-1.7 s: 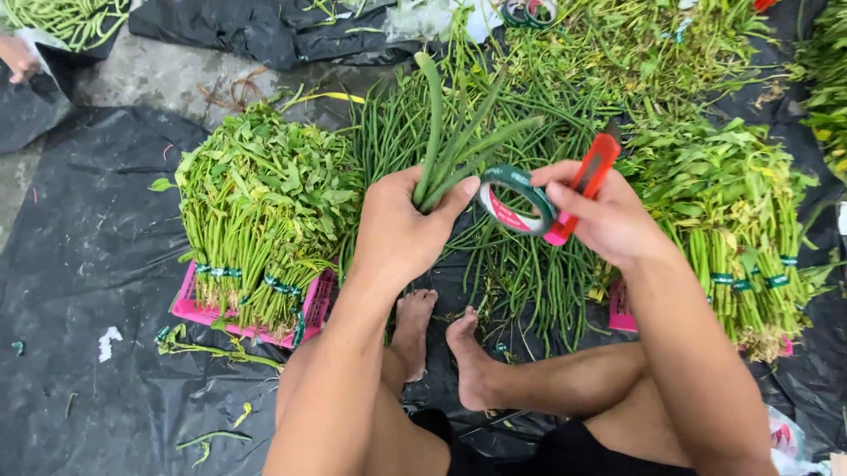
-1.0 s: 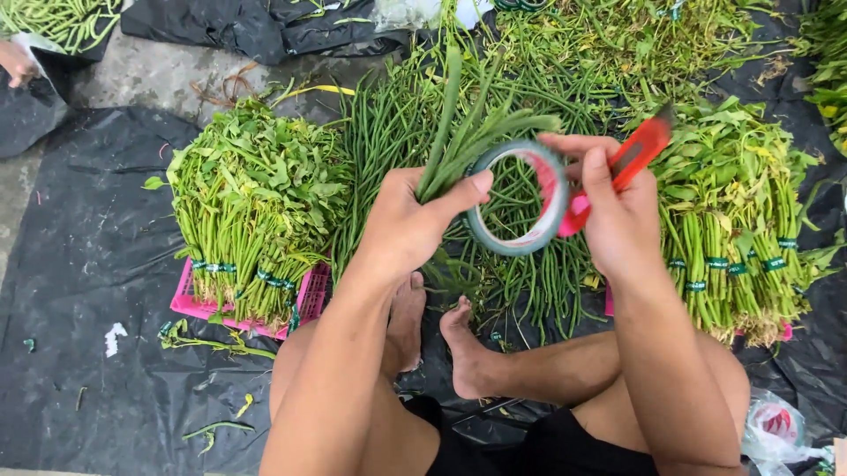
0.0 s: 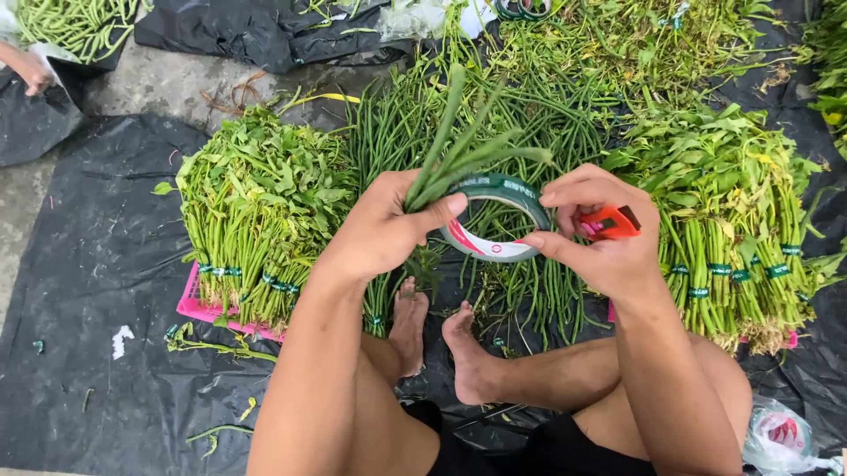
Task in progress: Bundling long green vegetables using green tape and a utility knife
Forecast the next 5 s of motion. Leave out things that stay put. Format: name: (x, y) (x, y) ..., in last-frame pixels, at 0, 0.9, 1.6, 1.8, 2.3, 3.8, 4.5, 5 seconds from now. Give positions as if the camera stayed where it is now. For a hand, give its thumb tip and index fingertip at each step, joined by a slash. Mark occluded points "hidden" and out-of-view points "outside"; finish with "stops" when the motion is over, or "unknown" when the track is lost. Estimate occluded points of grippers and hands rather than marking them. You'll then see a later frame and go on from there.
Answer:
bunch of long green beans: (430, 185) (448, 168) (434, 183) (425, 185) (413, 177) (457, 234) (472, 248) (473, 243)
roll of green tape: (495, 218) (508, 224) (525, 213) (530, 219) (529, 217) (507, 267) (509, 312) (506, 310)
red utility knife: (609, 225) (618, 237) (648, 217) (662, 232) (661, 209) (622, 252) (578, 313) (582, 317)
left hand: (456, 203)/(459, 216) (470, 170)/(448, 221) (475, 204)/(490, 184) (470, 207)/(483, 187) (462, 193)/(471, 181) (502, 261)/(503, 271) (490, 274)/(468, 305) (491, 266)/(466, 299)
right hand: (526, 230)/(543, 199) (563, 230)/(542, 228) (607, 201)/(574, 205) (591, 231)/(571, 212) (605, 217)/(596, 197) (542, 251)/(555, 218) (516, 309)/(512, 285) (517, 306)/(541, 310)

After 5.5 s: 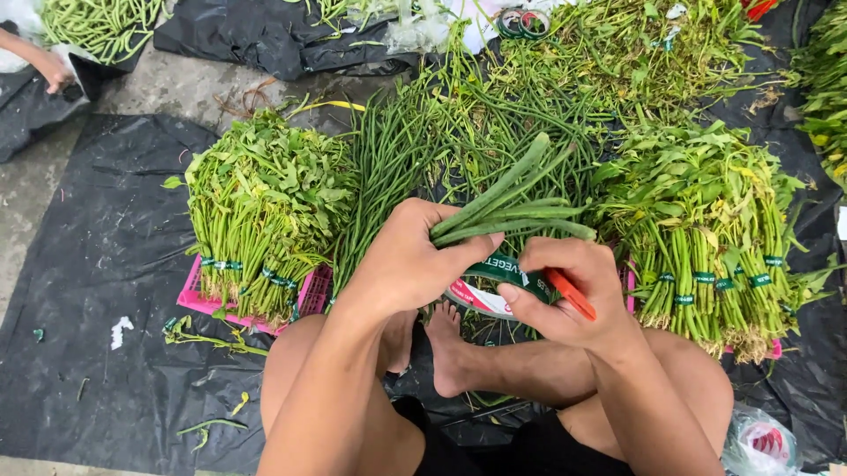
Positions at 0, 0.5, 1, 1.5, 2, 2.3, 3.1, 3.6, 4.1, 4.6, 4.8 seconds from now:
bunch of long green beans: (463, 222) (474, 228) (475, 228) (475, 225) (510, 191) (510, 183) (500, 185) (500, 174) (495, 166) (500, 173) (497, 167)
roll of green tape: (498, 286) (510, 287) (512, 287) (511, 281) (535, 239) (546, 232) (508, 245) (504, 227) (503, 222) (500, 230) (498, 220)
red utility knife: (569, 294) (576, 300) (573, 299) (579, 293) (612, 260) (609, 254) (596, 246) (564, 229) (583, 222) (583, 222) (566, 222)
left hand: (485, 247)/(462, 272) (493, 248)/(469, 276) (500, 244)/(472, 278) (502, 243)/(478, 272) (499, 222)/(518, 200) (508, 205)/(534, 186) (495, 210)/(512, 203) (493, 200)/(507, 197) (491, 192)/(493, 200) (487, 199)/(492, 201) (483, 194)/(495, 190)
right hand: (503, 288)/(524, 272) (503, 284)/(527, 282) (504, 287)/(530, 284) (508, 281)/(536, 278) (533, 236)/(575, 237) (542, 226)/(580, 227) (547, 216)/(545, 217) (562, 197)/(543, 206) (548, 193)/(541, 185) (540, 212)/(539, 201) (555, 217)/(544, 197)

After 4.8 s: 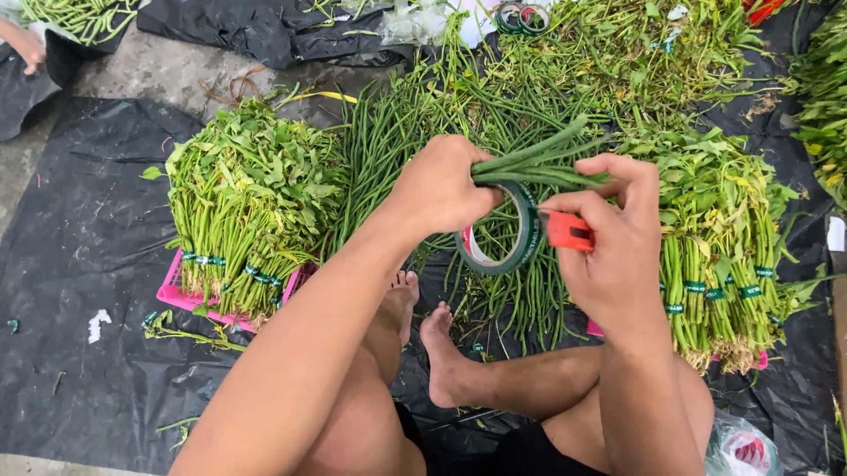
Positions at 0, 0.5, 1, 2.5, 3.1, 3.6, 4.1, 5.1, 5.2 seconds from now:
bunch of long green beans: (498, 169) (479, 158) (464, 166) (558, 186) (570, 203) (581, 195) (606, 224) (566, 180) (570, 185)
roll of green tape: (498, 226) (490, 218) (493, 211) (514, 249) (523, 257) (541, 262) (563, 269) (545, 248) (542, 249)
red utility knife: (569, 231) (588, 259) (659, 318) (624, 228) (655, 216) (656, 195) (669, 183) (592, 221) (579, 227)
left hand: (483, 198)/(495, 193) (473, 198)/(482, 192) (472, 214)/(467, 210) (537, 191)/(531, 205) (547, 205)/(525, 221) (560, 202)/(550, 187) (572, 217)/(606, 190) (542, 178)/(557, 169) (547, 185)/(565, 174)
right hand: (557, 225)/(548, 205) (563, 239)/(551, 221) (603, 261)/(605, 261) (587, 219)/(592, 205) (593, 207)/(604, 191) (596, 196)/(623, 164) (602, 199)/(637, 145) (650, 167)/(581, 196) (648, 172)/(568, 176)

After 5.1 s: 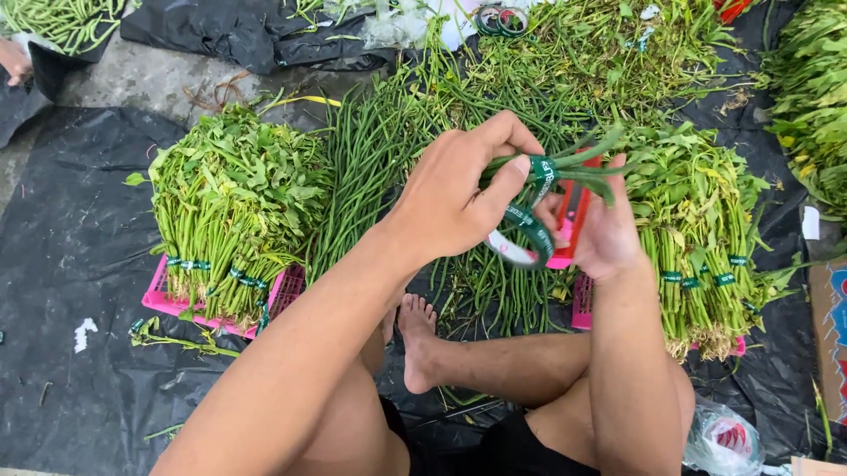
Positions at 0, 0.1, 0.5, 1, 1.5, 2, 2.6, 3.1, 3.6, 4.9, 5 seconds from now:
bunch of long green beans: (536, 169) (540, 173) (561, 236) (531, 254) (523, 216) (473, 130) (430, 102) (420, 99) (424, 96) (433, 113) (437, 117)
roll of green tape: (519, 235) (516, 237) (542, 197) (567, 158) (598, 170) (518, 193) (468, 174) (457, 180) (451, 172) (437, 184) (438, 188)
red utility knife: (572, 212) (560, 218) (568, 176) (640, 175) (678, 220) (568, 222) (517, 193) (497, 194) (498, 187) (544, 161) (538, 169)
left hand: (513, 167)/(528, 158) (518, 174)/(536, 163) (552, 225)/(551, 232) (508, 252)/(526, 246) (505, 221)/(502, 191) (453, 140)/(451, 118) (425, 119)/(426, 103) (408, 111)/(408, 103) (409, 114)/(416, 93) (416, 127)/(425, 111) (420, 129)/(431, 115)
right hand: (624, 157)/(560, 188) (623, 162)/(548, 169) (560, 226)/(534, 195) (575, 197)/(614, 111) (587, 232)/(686, 113) (531, 257)/(528, 231) (489, 220)/(478, 202) (473, 217)/(461, 202) (483, 206)/(483, 174) (548, 181)/(551, 164) (538, 185)/(541, 169)

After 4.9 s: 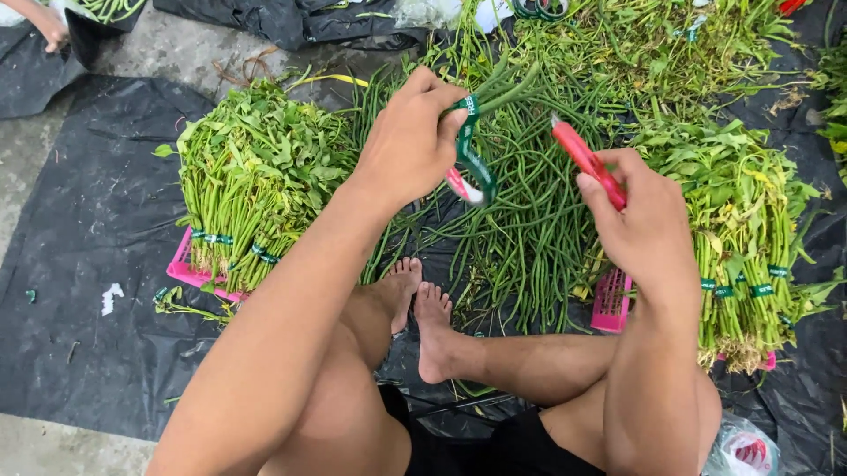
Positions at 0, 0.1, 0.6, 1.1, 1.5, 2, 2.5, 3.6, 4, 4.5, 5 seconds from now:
bunch of long green beans: (472, 104) (477, 108) (494, 120) (492, 108) (542, 137) (560, 125) (583, 161) (462, 132) (350, 105) (360, 258) hidden
roll of green tape: (470, 178) (470, 183) (483, 198) (423, 200) stops
red utility knife: (588, 161) (580, 169) (524, 193) (571, 179) (652, 152) (670, 164) (696, 180) (630, 165) (626, 164) (644, 164) (557, 252)
left hand: (454, 117)/(464, 101) (458, 121)/(470, 106) (473, 133)/(486, 117) (473, 119)/(487, 109) (520, 146)/(542, 134) (534, 130)/(556, 115) (569, 153)/(582, 170) (464, 107)/(480, 71) (357, 70)/(350, 38) (347, 291)/(336, 284) (490, 244)/(487, 169)
right hand: (590, 183)/(594, 165) (579, 187)/(583, 170) (524, 209)/(524, 184) (556, 213)/(577, 212) (567, 163)/(602, 208) (580, 168)/(619, 210) (593, 172)/(630, 213) (539, 204)/(585, 214) (548, 199)/(587, 211) (632, 163)/(620, 173) (547, 280)/(558, 284)

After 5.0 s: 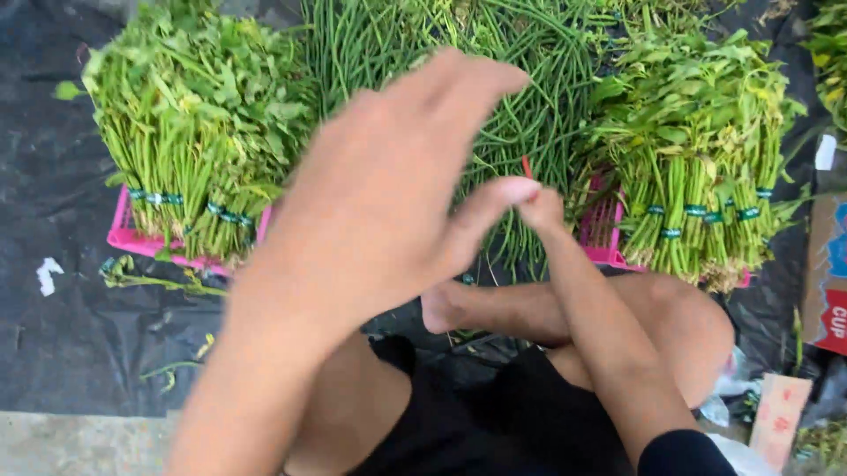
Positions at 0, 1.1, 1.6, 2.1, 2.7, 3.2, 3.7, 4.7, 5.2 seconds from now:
red utility knife: (528, 169) (528, 181) (597, 80) (621, 102) (576, 138) (559, 142) (535, 163) (514, 188) (478, 201)
small bunch of long green beans: hidden (509, 184) (539, 122) (550, 152) (515, 123) (518, 174) (504, 171) (467, 158) (444, 149)
left hand: (511, 183)/(508, 74) (423, 193)/(409, 132) (383, 183)/(360, 124) (510, 155)/(514, 146) (509, 139)/(525, 162) (516, 205)/(523, 224) (482, 150)/(500, 156) (438, 115)/(464, 116) (419, 113)/(443, 124)
right hand: (519, 200)/(530, 202) (505, 199)/(510, 201) (559, 115)/(583, 127) (554, 168)/(600, 173) (570, 128)/(532, 125) (521, 157)/(524, 170) (491, 189)/(504, 189) (483, 196)/(487, 217) (458, 216)/(472, 240)

